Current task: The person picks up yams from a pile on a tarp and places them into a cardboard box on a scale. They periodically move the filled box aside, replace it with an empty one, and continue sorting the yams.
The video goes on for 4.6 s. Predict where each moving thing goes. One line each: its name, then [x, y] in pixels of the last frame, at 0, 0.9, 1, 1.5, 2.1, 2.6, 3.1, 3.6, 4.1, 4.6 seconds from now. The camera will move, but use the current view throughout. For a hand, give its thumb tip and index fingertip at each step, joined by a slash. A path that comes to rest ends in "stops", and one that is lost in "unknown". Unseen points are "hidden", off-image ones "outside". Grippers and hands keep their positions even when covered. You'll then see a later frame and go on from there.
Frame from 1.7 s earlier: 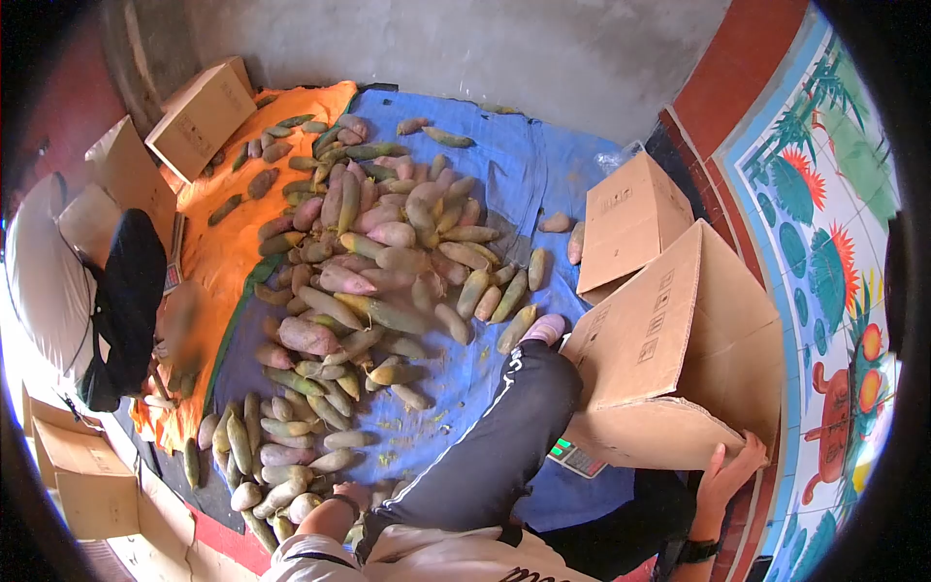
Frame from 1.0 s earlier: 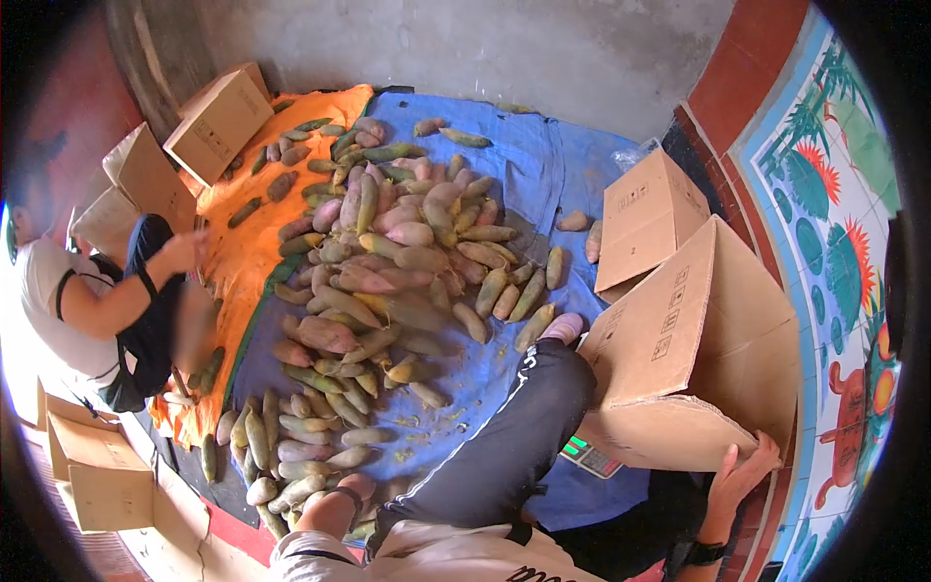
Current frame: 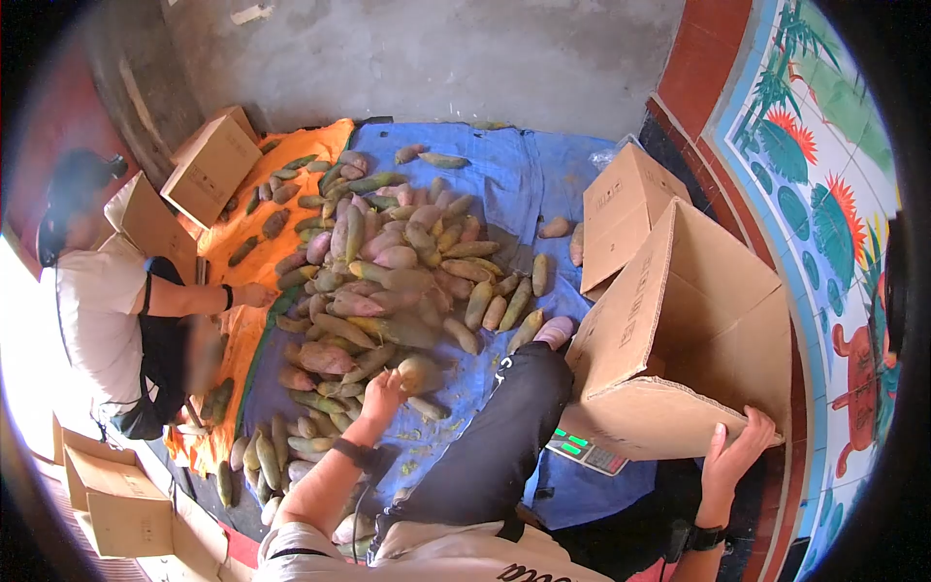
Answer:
plump pale yellow-green yam: [417, 375] [718, 346] [710, 357] hidden hidden hidden hidden hidden hidden hidden
oblong brown yam: [371, 453] [371, 453] [371, 453] [371, 453] [371, 453] [371, 453] [372, 452] [374, 455] [376, 445] [446, 362]
left hand: [398, 374]/[405, 380] [680, 346]/[683, 340] [700, 366]/[690, 370] [644, 391]/[654, 377] [360, 438]/[356, 440] [367, 478]/[359, 465] [378, 467]/[381, 452] [388, 459]/[390, 453] [390, 447]/[385, 438] [441, 360]/[425, 353]

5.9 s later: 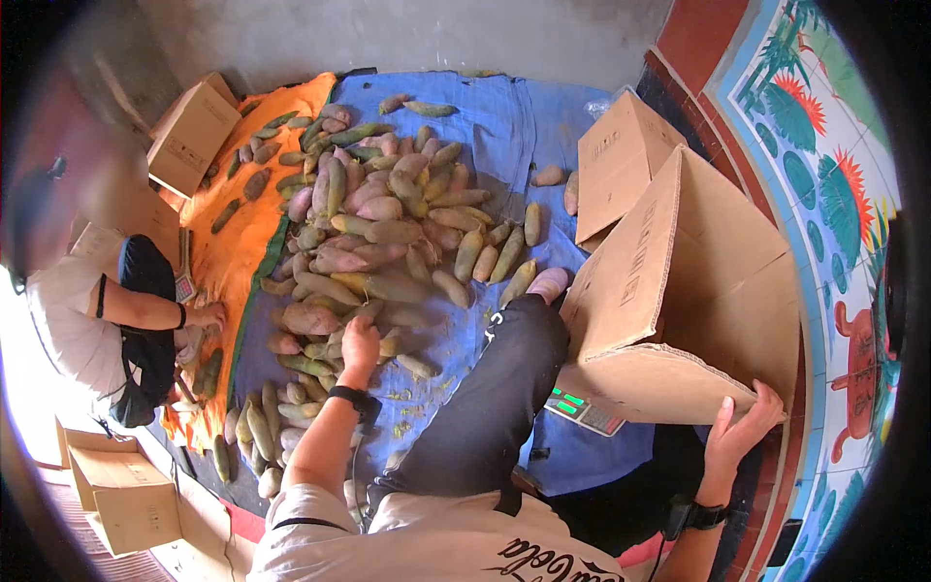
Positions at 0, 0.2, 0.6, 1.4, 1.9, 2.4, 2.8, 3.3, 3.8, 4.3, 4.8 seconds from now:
oblong brown yam: [368, 313] [364, 338] hidden hidden [390, 348] stops
green yam with yellow tip: [388, 345] [388, 345] [388, 345] [414, 336] [684, 272] hidden hidden hidden hidden hidden hidden
left hand: [376, 330]/[371, 320] [369, 354]/[360, 340] [374, 361]/[369, 350] [408, 331]/[407, 339] [636, 297]/[620, 312] [629, 341]/[644, 323] [453, 352]/[455, 339] [412, 405]/[408, 392] [403, 396]/[399, 386] [398, 411]/[393, 404] [390, 396]/[385, 392]

